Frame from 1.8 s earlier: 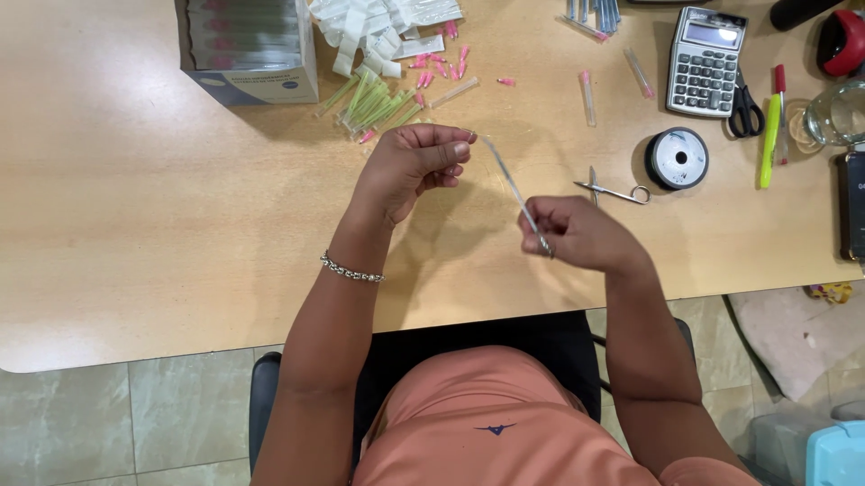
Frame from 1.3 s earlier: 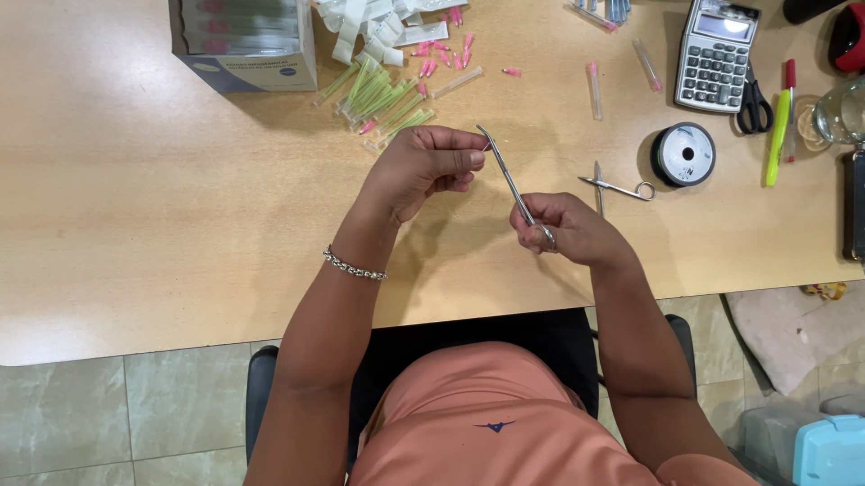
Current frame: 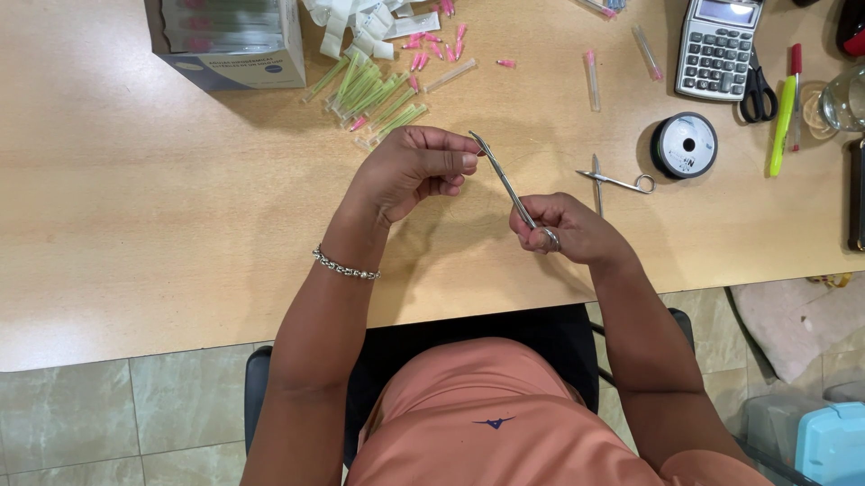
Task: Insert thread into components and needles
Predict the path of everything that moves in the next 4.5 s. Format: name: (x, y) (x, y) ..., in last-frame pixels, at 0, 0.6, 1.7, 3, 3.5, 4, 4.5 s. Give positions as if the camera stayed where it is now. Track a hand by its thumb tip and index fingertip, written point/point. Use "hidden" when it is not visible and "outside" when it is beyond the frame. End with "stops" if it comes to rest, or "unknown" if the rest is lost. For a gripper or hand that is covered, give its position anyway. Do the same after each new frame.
steel forceps: (511, 193) (523, 203) hidden hidden (539, 158) stops
bare needle with green thread: (478, 153) (461, 149) (453, 146) (453, 161) (456, 150) (427, 114) (466, 161)
left hand: (475, 162)/(477, 148) (471, 153)/(473, 133) (458, 156)/(452, 148) (458, 152)/(457, 149) (458, 157)/(457, 147) (434, 120)/(423, 84) (464, 173)/(471, 139)
right hand: (530, 241)/(527, 241) (523, 248)/(523, 237) (457, 145)/(461, 137) (480, 114)/(451, 115) (466, 108)/(463, 120) (440, 159)/(449, 155) (481, 125)/(483, 125)

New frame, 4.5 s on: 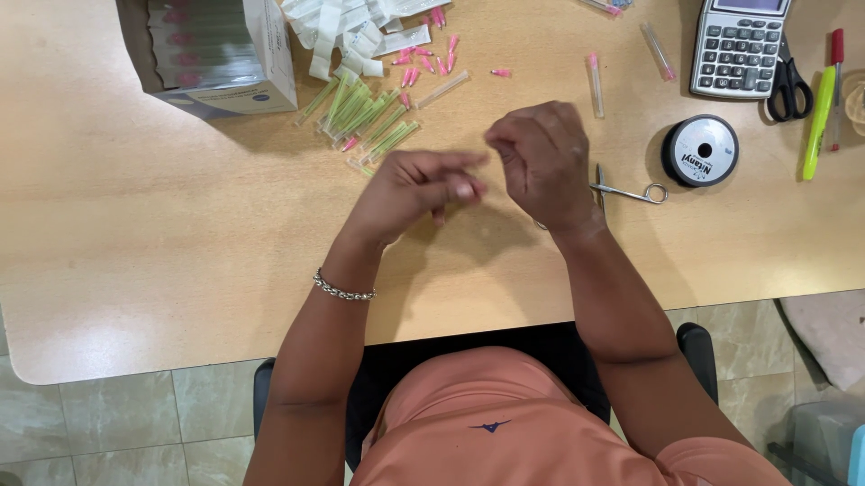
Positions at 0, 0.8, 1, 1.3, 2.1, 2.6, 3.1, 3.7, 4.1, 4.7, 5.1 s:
bare needle with green thread: (472, 175) (439, 137) (466, 154) (466, 157) (454, 148) (469, 142) (465, 146) (460, 187) (463, 169) (471, 157) (470, 158)
left hand: (470, 188)/(478, 152) (443, 155)/(440, 113) (462, 173)/(467, 142) (463, 181)/(468, 144) (458, 165)/(458, 131) (453, 157)/(476, 138) (461, 168)/(463, 141) (464, 202)/(468, 172) (463, 188)/(462, 157) (458, 168)/(465, 153) (475, 168)/(471, 140)
right hand: (485, 140)/(488, 138) (456, 170)/(465, 167) (474, 157)/(479, 160) (475, 152)/(481, 153) (472, 155)/(474, 160) (477, 150)/(478, 152) (488, 147)/(486, 151) (460, 181)/(471, 177) (471, 161)/(482, 159) (485, 145)/(490, 149) (478, 150)/(483, 152)

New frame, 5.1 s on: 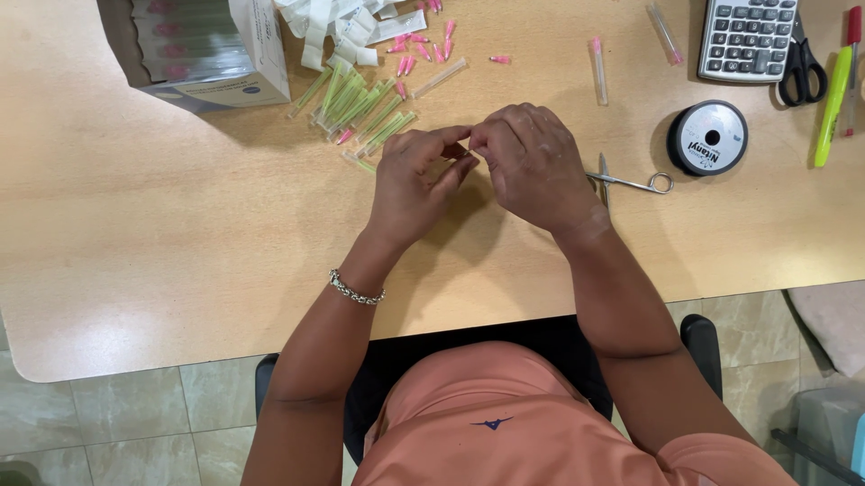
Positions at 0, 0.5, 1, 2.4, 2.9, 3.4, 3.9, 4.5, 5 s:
bare needle with green thread: (469, 149) (475, 142) (453, 154) (493, 98) (481, 129) (469, 155) stops
clear plastic needle cap: (441, 77) (441, 77) (441, 77) hidden (450, 149) (450, 161) stops
left hand: (475, 159)/(470, 130) (460, 147)/(462, 142) (459, 160)/(458, 163) (412, 85)/(415, 89) (454, 153)/(456, 140) (458, 159)/(463, 149) (461, 165)/(461, 157) (459, 176)/(460, 172) (460, 169)/(462, 163)
right hand: (477, 140)/(482, 142) (491, 130)/(495, 134) (460, 174)/(445, 131) (506, 93)/(504, 95) (486, 121)/(492, 123) (479, 147)/(486, 147) (471, 152)/(479, 151) (471, 158)/(475, 161) (475, 153)/(479, 153)

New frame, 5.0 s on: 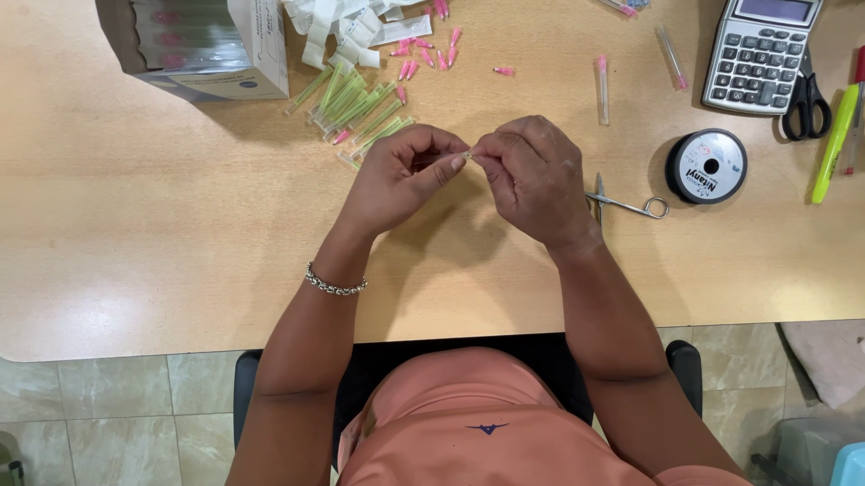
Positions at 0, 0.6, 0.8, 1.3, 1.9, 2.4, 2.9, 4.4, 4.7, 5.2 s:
bare needle with green thread: (468, 155) (461, 155) (461, 159) (465, 140) (466, 164) (468, 166) (462, 161) (360, 166) (360, 166) (379, 171)
clear plastic needle cap: (450, 159) (442, 156) (441, 161) (445, 145) (451, 161) (448, 165) (447, 162) (360, 166) (360, 166) (379, 171)
clear plastic needle cap: (603, 96) (603, 96) (603, 96) (603, 96) (603, 96) (603, 96) (603, 96) (603, 96) (603, 96) (582, 91)
needle with pink hub: (601, 74) (601, 74) (601, 74) (601, 74) (601, 74) (601, 74) (601, 74) (601, 74) (601, 74) (578, 77)
left hand: (461, 164)/(463, 158) (455, 155)/(459, 148) (457, 161)/(462, 155) (447, 146)/(460, 135) (459, 166)/(460, 165) (454, 172)/(456, 170) (453, 169)/(455, 164) (338, 80)/(333, 70) (362, 91)/(349, 75) (363, 175)/(371, 171)
right hand: (476, 148)/(481, 149) (464, 155)/(469, 149) (460, 163)/(464, 150) (471, 156)/(481, 110) (455, 186)/(454, 143) (464, 178)/(468, 161) (460, 169)/(463, 158) (503, 100)/(493, 90) (579, 93)/(608, 72) (593, 103)/(611, 75)

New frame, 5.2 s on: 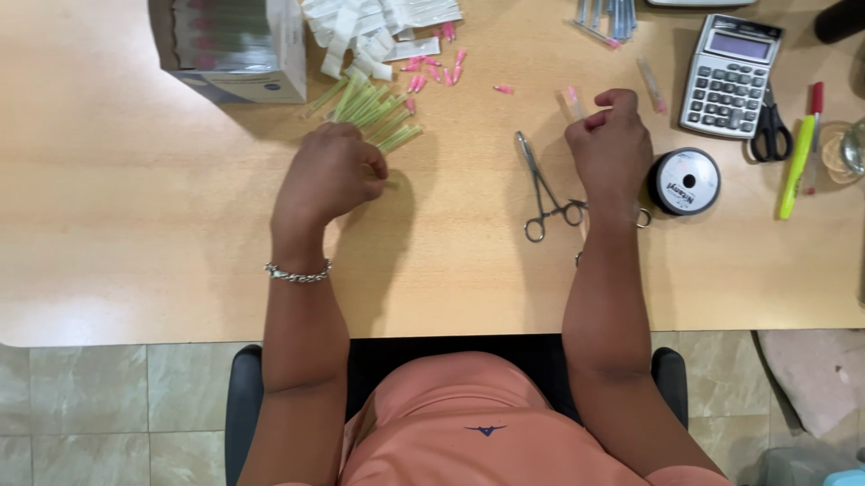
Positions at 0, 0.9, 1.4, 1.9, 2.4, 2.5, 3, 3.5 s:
black spool of green thread: (684, 181) (684, 181) (684, 181) (684, 181) (684, 181) (695, 169) (672, 192) (664, 229)
clear plastic needle cap: (577, 113) (454, 148) (464, 156) (468, 144) (479, 143) (489, 144) (505, 152) (528, 162)
needle with pink hub: (573, 101) (443, 134) (546, 114) (563, 134) (597, 157) stops
left hand: (370, 185)/(378, 182) (464, 148)/(468, 151) (450, 168)/(458, 165) (451, 153)/(443, 146) (461, 143)/(458, 134) (469, 144)/(467, 137) (621, 195)/(636, 160) (669, 225)/(692, 197)
right hand: (584, 130)/(600, 106) (471, 159)/(483, 148) (575, 99)/(571, 111) (509, 141)/(518, 138) (649, 158)/(722, 138) (665, 169)/(741, 150) (625, 221)/(762, 173) (622, 252)/(744, 222)

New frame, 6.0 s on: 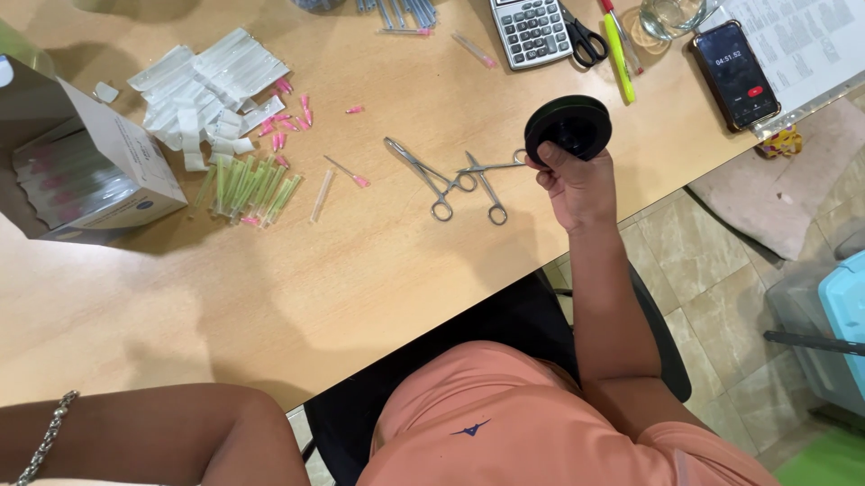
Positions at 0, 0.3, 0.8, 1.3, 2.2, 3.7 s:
small steel scissors: (487, 173) (487, 173) (487, 173) (487, 173) (512, 178) (509, 141)
black spool of green thread: (568, 132) (548, 143) (552, 129) (544, 119) (542, 111) (542, 111)
length of green thread: hidden hidden (511, 162) (498, 154) (494, 151) (472, 147)
left hand: (140, 192)/(84, 133) (417, 184)/(376, 120) (505, 171)/(503, 167) (492, 162)/(487, 159) (485, 156)/(485, 152) (456, 138)/(458, 141)
right hand: (536, 143)/(553, 142) (512, 155)/(532, 153) (523, 144)/(553, 136) (528, 128)/(577, 122) (517, 209)/(514, 180) (493, 161)/(495, 148)

